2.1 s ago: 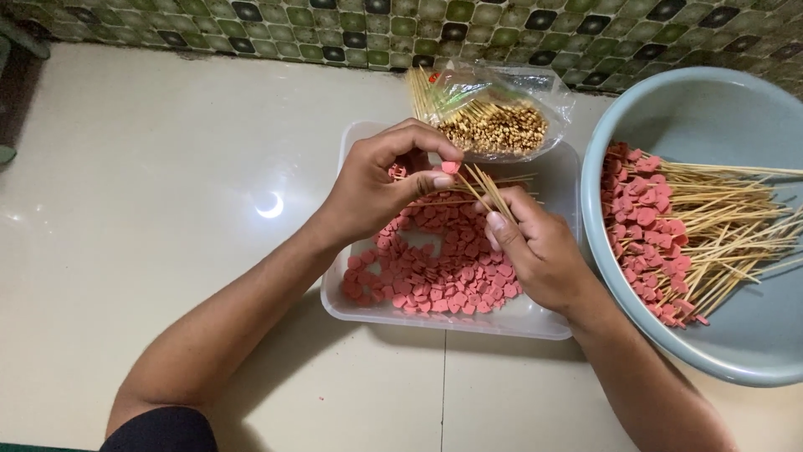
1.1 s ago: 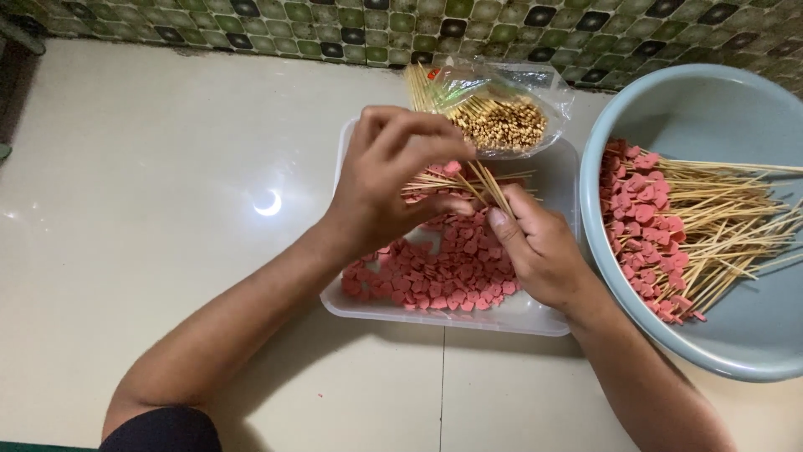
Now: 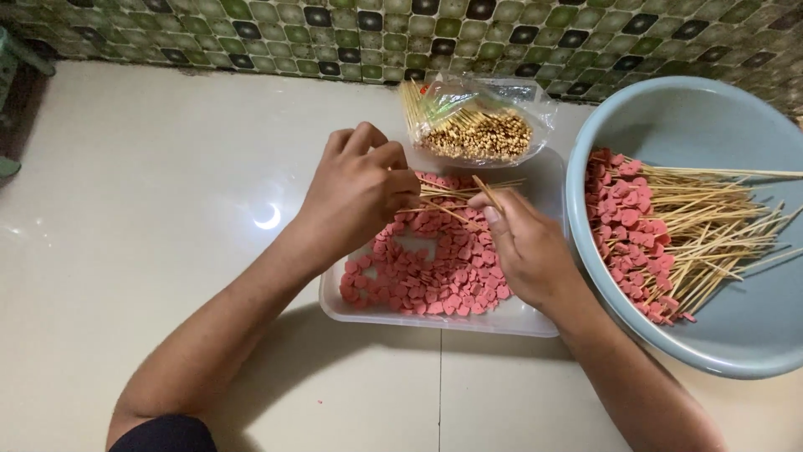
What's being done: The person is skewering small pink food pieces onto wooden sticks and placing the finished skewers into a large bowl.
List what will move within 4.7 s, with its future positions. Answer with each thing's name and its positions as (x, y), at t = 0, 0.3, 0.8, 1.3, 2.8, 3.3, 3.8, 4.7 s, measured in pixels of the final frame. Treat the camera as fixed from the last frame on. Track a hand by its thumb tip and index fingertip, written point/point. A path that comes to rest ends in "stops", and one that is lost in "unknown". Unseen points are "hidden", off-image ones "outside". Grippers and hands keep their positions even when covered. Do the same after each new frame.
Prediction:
bunch of wooden skewers: (492, 198) (487, 198) (489, 195) (483, 194) (472, 203) (491, 201) stops
wooden skewer: (449, 212) (446, 195) (434, 210) hidden hidden hidden hidden hidden
left hand: (411, 202)/(406, 193) (409, 196)/(408, 187) (396, 190)/(401, 183) (428, 248)/(436, 233) (421, 266)/(433, 249) (462, 206)/(466, 192) (449, 179)/(458, 161) (449, 180)/(453, 157)
right hand: (493, 210)/(471, 204) (491, 208)/(465, 209) (491, 208)/(466, 207) (489, 207)/(468, 202) (481, 220)/(456, 212) (496, 216)/(488, 203) (495, 218)/(488, 209) (492, 219)/(484, 210)

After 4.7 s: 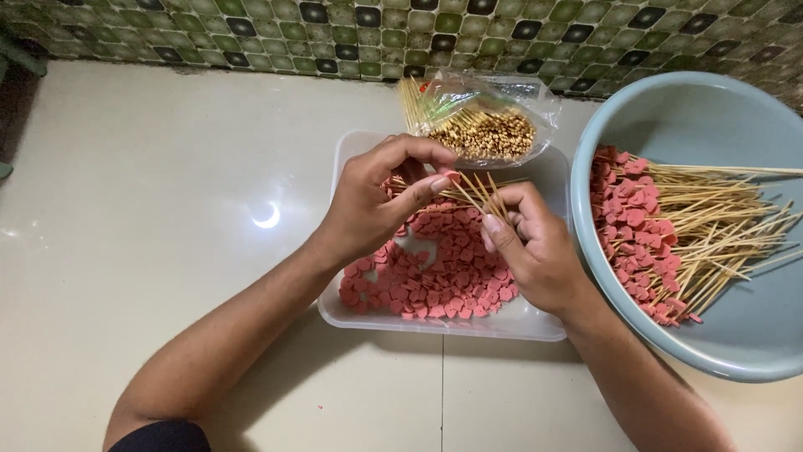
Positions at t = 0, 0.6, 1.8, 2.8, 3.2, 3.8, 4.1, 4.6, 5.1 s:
bunch of wooden skewers: (488, 201) (491, 200) (489, 203) (521, 183) (534, 176) (513, 191) (488, 197) (482, 198) (482, 201)
wooden skewer: (474, 201) (478, 202) (477, 206) (461, 209) (456, 203) (448, 207) stops
left hand: (449, 180)/(453, 156) (456, 185)/(459, 167) (456, 184)/(461, 179) (424, 199)/(414, 194) (406, 185)/(405, 180) (404, 196)/(418, 184) (412, 242)/(428, 231) (406, 253)/(412, 249) (409, 259)/(413, 252)
right hand: (494, 219)/(485, 210) (493, 218)/(487, 211) (493, 216)/(482, 213) (520, 192)/(499, 197) (531, 198)/(509, 195) (511, 206)/(490, 203) (495, 209)/(475, 207) (491, 213)/(469, 211) (490, 212)/(468, 211)

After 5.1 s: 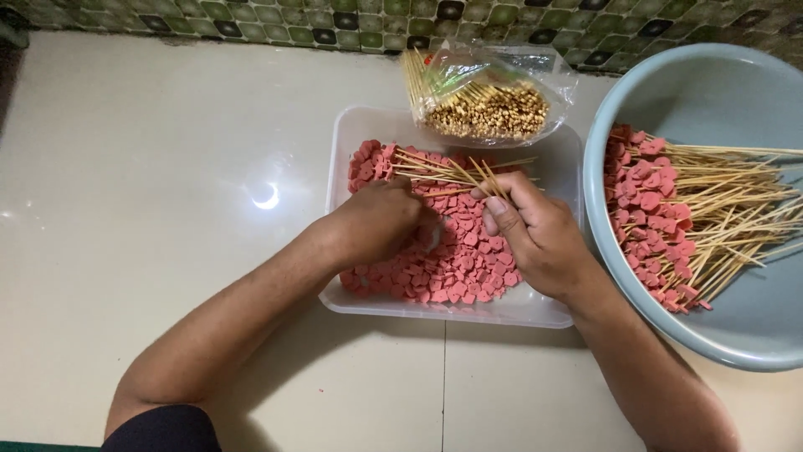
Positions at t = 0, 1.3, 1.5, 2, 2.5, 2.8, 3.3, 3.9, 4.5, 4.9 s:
bunch of wooden skewers: (489, 183) (489, 181) (489, 183) (486, 187) (488, 184) (486, 184) (490, 182) (509, 174) (532, 166) (515, 167)
wooden skewer: hidden (477, 180) (477, 181) (476, 188) (477, 186) (476, 186) (477, 184) (484, 188) (457, 180) (448, 179)
left hand: (411, 243)/(415, 235) (456, 161)/(464, 136) (456, 166)/(462, 142) (463, 179)/(464, 151) (454, 156)/(467, 148) (452, 157)/(463, 156) (456, 166)/(461, 153) (440, 158)/(435, 163) (402, 170)/(404, 166) (400, 178)/(406, 162)
right hand: (497, 195)/(474, 193) (499, 196)/(478, 182) (498, 197)/(477, 183) (494, 200)/(474, 191) (497, 199)/(476, 190) (494, 199)/(475, 193) (503, 197)/(477, 188) (544, 181)/(511, 173) (528, 180)/(503, 177) (514, 182)/(487, 176)

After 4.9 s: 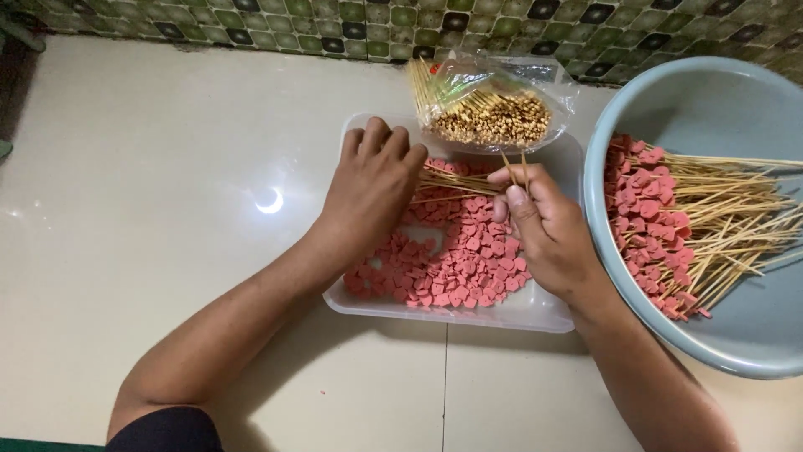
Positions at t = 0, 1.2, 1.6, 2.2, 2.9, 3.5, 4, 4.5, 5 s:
bunch of wooden skewers: (517, 173) (494, 185) (494, 186) (497, 186) (493, 189) (486, 194) (486, 196) hidden hidden
small pink food piece: hidden hidden hidden hidden (462, 163) (466, 173) (469, 180) (459, 172) (440, 171)
wooden skewer: hidden hidden hidden hidden (489, 186) (485, 193) (485, 197) (488, 211) (472, 198)
left hand: (404, 183)/(410, 167) (424, 263)/(428, 245) (418, 260)/(420, 250) (444, 238)/(453, 238) (451, 160)/(460, 153) (462, 180)/(467, 155) (468, 194)/(475, 170) (459, 171)/(456, 167) (442, 167)/(445, 165)
right hand: (516, 188)/(490, 181) (501, 204)/(474, 197) (503, 204)/(473, 196) (504, 204)/(475, 196) (501, 203)/(475, 204) (494, 203)/(480, 220) (493, 206)/(473, 214) (537, 190)/(499, 176) (484, 216)/(483, 196)

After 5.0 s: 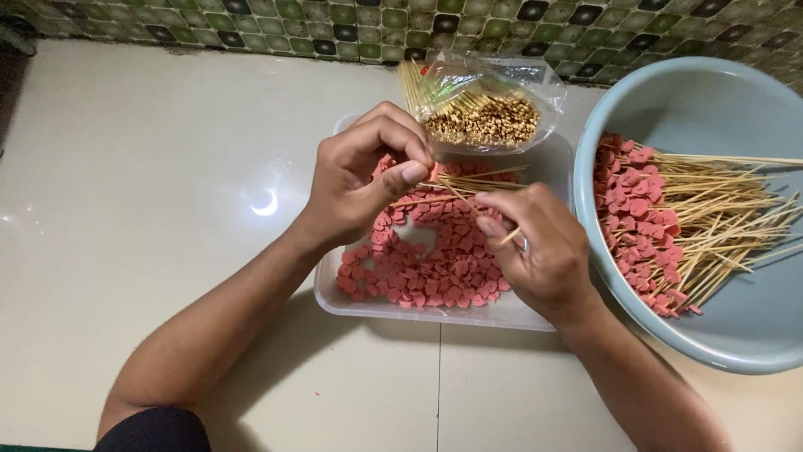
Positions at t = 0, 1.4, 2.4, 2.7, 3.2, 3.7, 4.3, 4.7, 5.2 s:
wooden skewer: (462, 197) (450, 188) (448, 189) hidden hidden hidden hidden hidden hidden
wooden skewer: (511, 236) hidden hidden (492, 185) (482, 192) (473, 205) (477, 206) (485, 199) (485, 188)
left hand: (431, 167)/(435, 165) (423, 169)/(412, 173) (402, 172)/(406, 165) (418, 210)/(424, 192) (422, 246)/(435, 238) (411, 255)/(426, 253) (415, 260)/(420, 245) (425, 246)/(443, 233) (458, 184)/(461, 163)
right hand: (475, 215)/(474, 196) (457, 200)/(448, 187) (505, 183)/(481, 158) (500, 194)/(463, 187) (490, 202)/(456, 197) (485, 215)/(453, 213) (483, 214)/(450, 213) (499, 204)/(458, 210) (495, 199)/(468, 221)

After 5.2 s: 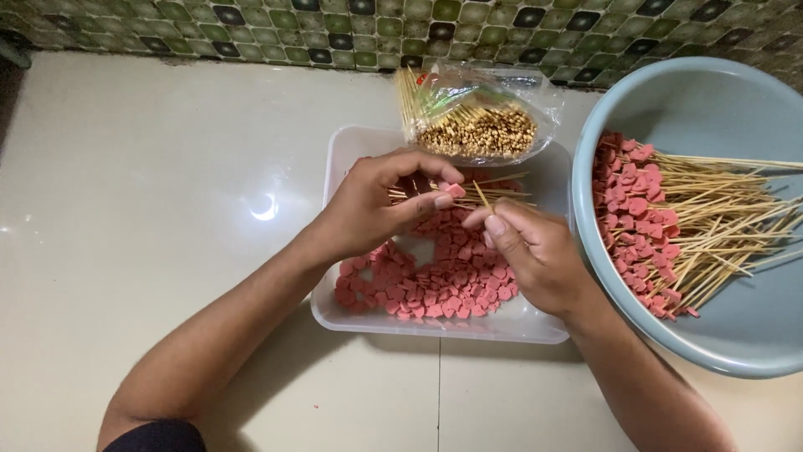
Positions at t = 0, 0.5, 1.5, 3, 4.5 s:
wooden skewer: (484, 200) (471, 209) (475, 209) (448, 199) hidden
left hand: (456, 198)/(459, 176) (456, 198)/(458, 179) (450, 189)/(467, 186) (409, 142)/(426, 145) (385, 200)/(401, 184)
right hand: (494, 211)/(468, 233) (478, 220)/(473, 255) (486, 217)/(490, 256) (469, 211)/(454, 205) (445, 207)/(442, 189)

